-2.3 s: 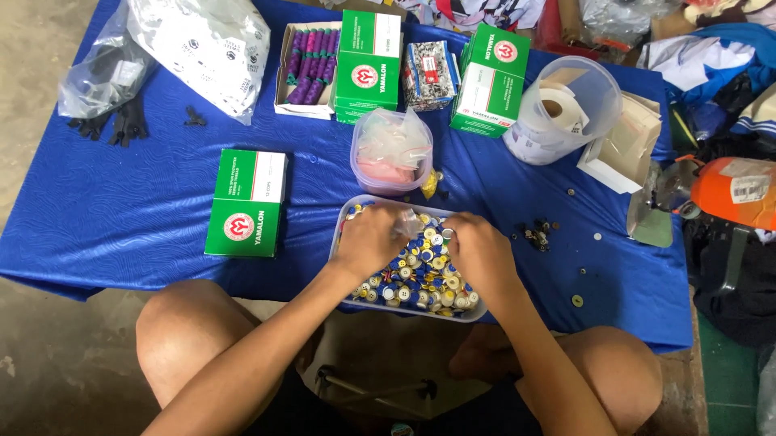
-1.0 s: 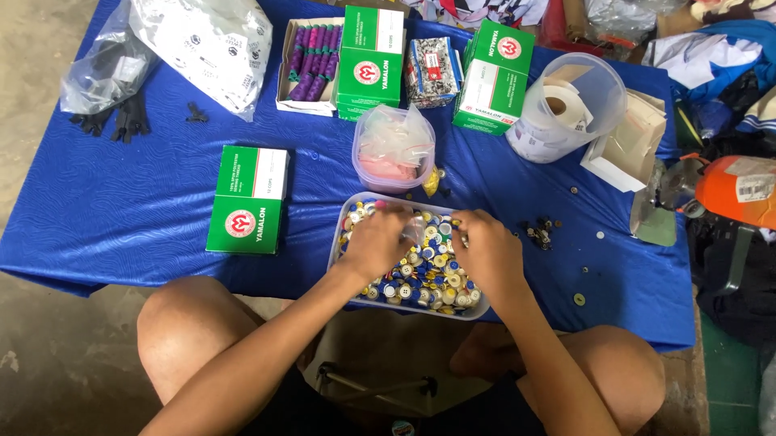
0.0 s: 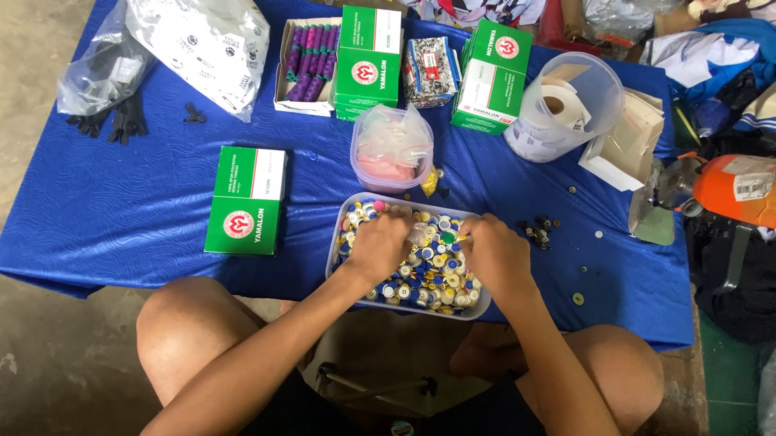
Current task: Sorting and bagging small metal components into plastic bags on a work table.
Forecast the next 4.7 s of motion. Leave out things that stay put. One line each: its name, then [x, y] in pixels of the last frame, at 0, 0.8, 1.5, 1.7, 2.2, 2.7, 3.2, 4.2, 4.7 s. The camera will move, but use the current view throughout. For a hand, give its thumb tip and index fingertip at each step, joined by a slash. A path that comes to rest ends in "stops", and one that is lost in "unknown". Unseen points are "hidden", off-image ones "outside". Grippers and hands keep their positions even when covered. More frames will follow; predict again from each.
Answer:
small clear plastic bag: [416, 234] [410, 216] [410, 212] [404, 205] [402, 249] [405, 241] [401, 229] [400, 218] [400, 208]
white metal button: hidden [442, 234] [435, 218] [444, 215] hidden hidden hidden hidden hidden
left hand: [404, 243]/[408, 232] [419, 227]/[424, 223] [434, 228]/[435, 217] [424, 220]/[419, 199] [392, 256]/[395, 247] [392, 243]/[393, 239] [397, 242]/[393, 229] [405, 234]/[403, 225] [405, 221]/[415, 216]
right hand: [471, 244]/[465, 236] [440, 242]/[442, 227] [441, 226]/[437, 214] [453, 222]/[444, 210] [421, 257]/[408, 254] [421, 259]/[416, 253] [423, 254]/[419, 239] [416, 243]/[414, 234] [433, 237]/[425, 224]

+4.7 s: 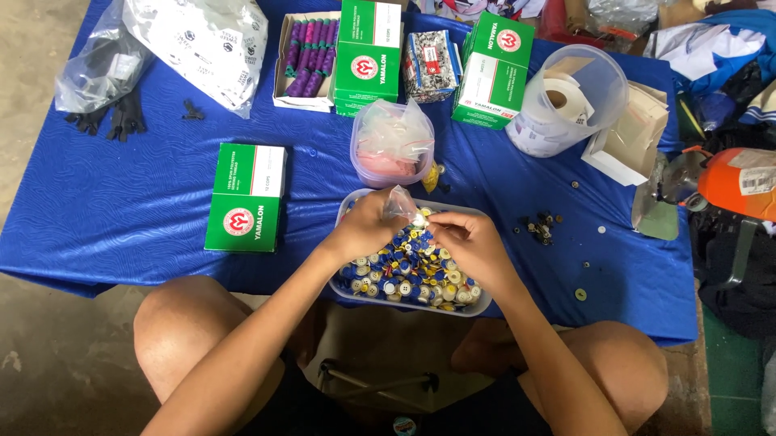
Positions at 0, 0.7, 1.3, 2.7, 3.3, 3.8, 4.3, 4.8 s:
small clear plastic bag: [400, 203] [404, 207] [416, 221] [397, 259] [406, 260] [414, 264] [409, 251] [410, 277]
left hand: [406, 217]/[416, 212] [417, 221]/[424, 218] [423, 238]/[420, 209] [403, 281]/[398, 263] [403, 269]/[407, 257] [411, 277]/[414, 270] [401, 259]/[413, 249] [410, 282]/[418, 268]
right hand: [434, 232]/[426, 219] [423, 233]/[420, 214] [430, 221]/[433, 205] [422, 294]/[421, 280] [436, 293]/[443, 283] [429, 282]/[423, 282] [441, 245]/[426, 239] [438, 295]/[433, 291]

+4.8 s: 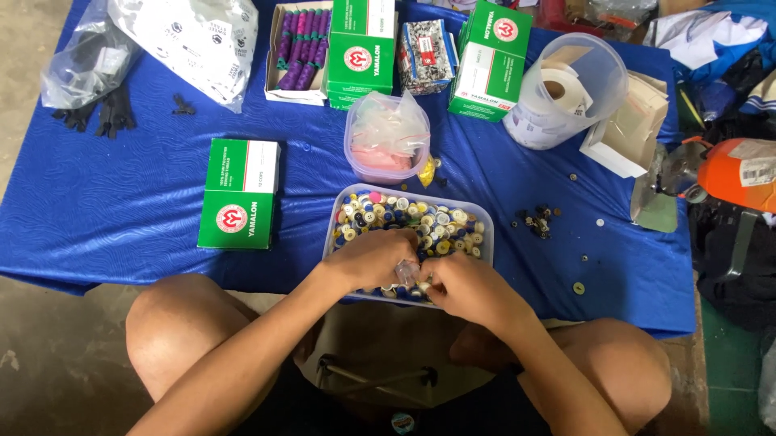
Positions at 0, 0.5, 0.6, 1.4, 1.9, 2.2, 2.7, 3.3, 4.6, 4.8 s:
small clear plastic bag: [406, 272] [405, 234] [403, 225] [390, 204] [404, 220] [411, 228] [409, 214] [408, 222] [408, 211] [415, 222]
white metal button: [423, 285] [419, 247] [421, 239] [421, 221] [424, 212] [414, 223] hidden hidden hidden hidden
left hand: [406, 277]/[414, 264] [412, 242]/[420, 238] [417, 232]/[421, 229] [431, 210]/[424, 201] [438, 237]/[419, 227] [426, 247]/[413, 220] [406, 225]/[402, 211] [397, 231]/[391, 228] [432, 226]/[421, 217] [426, 238]/[417, 223]
right hand: [434, 291]/[429, 287] [425, 254]/[420, 246] [427, 250]/[424, 227] [419, 230]/[424, 209] [430, 223]/[432, 209] [420, 227]/[412, 216] [445, 220]/[437, 213] [416, 236]/[413, 235] [450, 216]/[445, 204] [440, 222]/[436, 213]

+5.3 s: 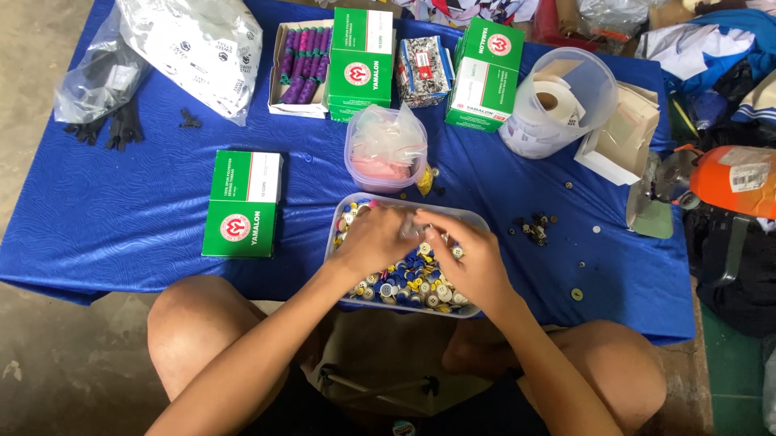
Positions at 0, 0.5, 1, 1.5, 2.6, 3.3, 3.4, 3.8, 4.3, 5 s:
small clear plastic bag: [411, 226] [371, 175] [381, 180] [391, 208] [393, 208] [389, 204] [386, 201] [390, 212] [399, 228] [400, 223]
left hand: [425, 238]/[411, 234] [390, 164]/[381, 188] [401, 175]/[388, 189] [413, 221]/[407, 216] [414, 215]/[418, 205] [406, 215]/[416, 205] [400, 213]/[402, 204] [402, 229]/[406, 220] [411, 243]/[414, 224] [408, 228]/[419, 222]
right hand: [430, 227]/[414, 210] [357, 268]/[350, 254] [358, 268]/[348, 256] [409, 230]/[410, 215] [417, 227]/[414, 219] [428, 228]/[415, 217] [432, 227]/[420, 216] [433, 231]/[417, 218] [429, 233]/[415, 213] [423, 227]/[425, 210]

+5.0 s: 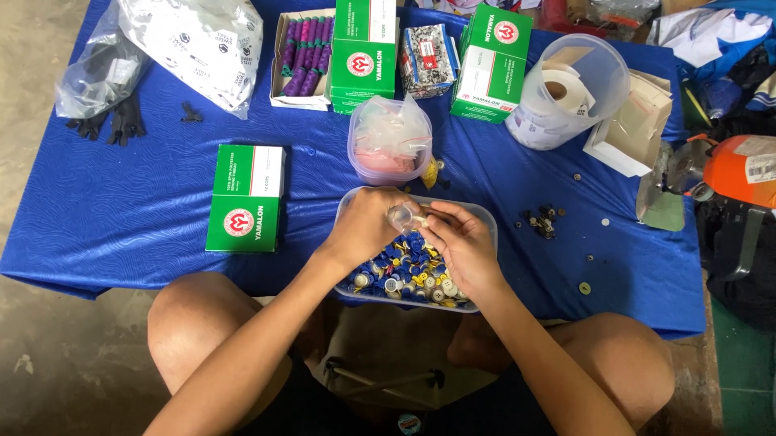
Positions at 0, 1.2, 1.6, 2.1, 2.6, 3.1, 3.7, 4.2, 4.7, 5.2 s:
small clear plastic bag: [404, 217] [385, 194] [385, 196] [411, 219] [412, 226] [414, 226] [415, 226] [411, 205] [383, 185] [399, 219]
white metal button: [421, 218] [419, 209] [415, 216] [431, 214] [435, 207] hidden hidden hidden hidden hidden
left hand: [412, 222]/[424, 215] [412, 208]/[414, 194] [412, 210]/[415, 196] [426, 223]/[436, 215] [429, 249]/[415, 231] [435, 244]/[417, 229] [426, 237]/[421, 229] [428, 216]/[418, 211] [401, 193]/[402, 198] [395, 230]/[398, 217]
right hand: [428, 221]/[430, 203] [418, 231]/[413, 222] [420, 219]/[420, 213] [439, 219]/[427, 206] [443, 215]/[433, 198] [434, 230]/[411, 210] [423, 227]/[418, 224] [447, 214]/[439, 205] [410, 227]/[416, 212] [423, 229]/[418, 225]

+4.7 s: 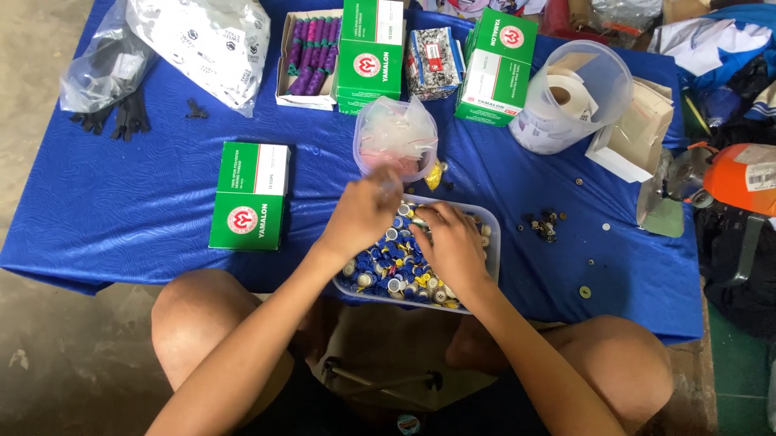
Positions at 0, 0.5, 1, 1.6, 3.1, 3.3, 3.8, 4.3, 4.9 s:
small clear plastic bag: [388, 184] [402, 219] [409, 220] [413, 224] [404, 212] [403, 211] [415, 221] [417, 224] [413, 207]
left hand: [405, 193]/[406, 198] [398, 230]/[400, 217] [409, 227]/[411, 218] [413, 228]/[418, 221] [420, 211]/[431, 203] [422, 214]/[429, 204] [438, 232]/[433, 218] [433, 234]/[440, 205] [429, 210]/[435, 203]
right hand: [413, 227]/[419, 212] [426, 229]/[421, 225] [439, 224]/[435, 218] [440, 228]/[423, 222] [437, 216]/[433, 209] [431, 215]/[428, 207] [428, 220]/[428, 210] [428, 220]/[424, 212] [447, 212]/[442, 202]

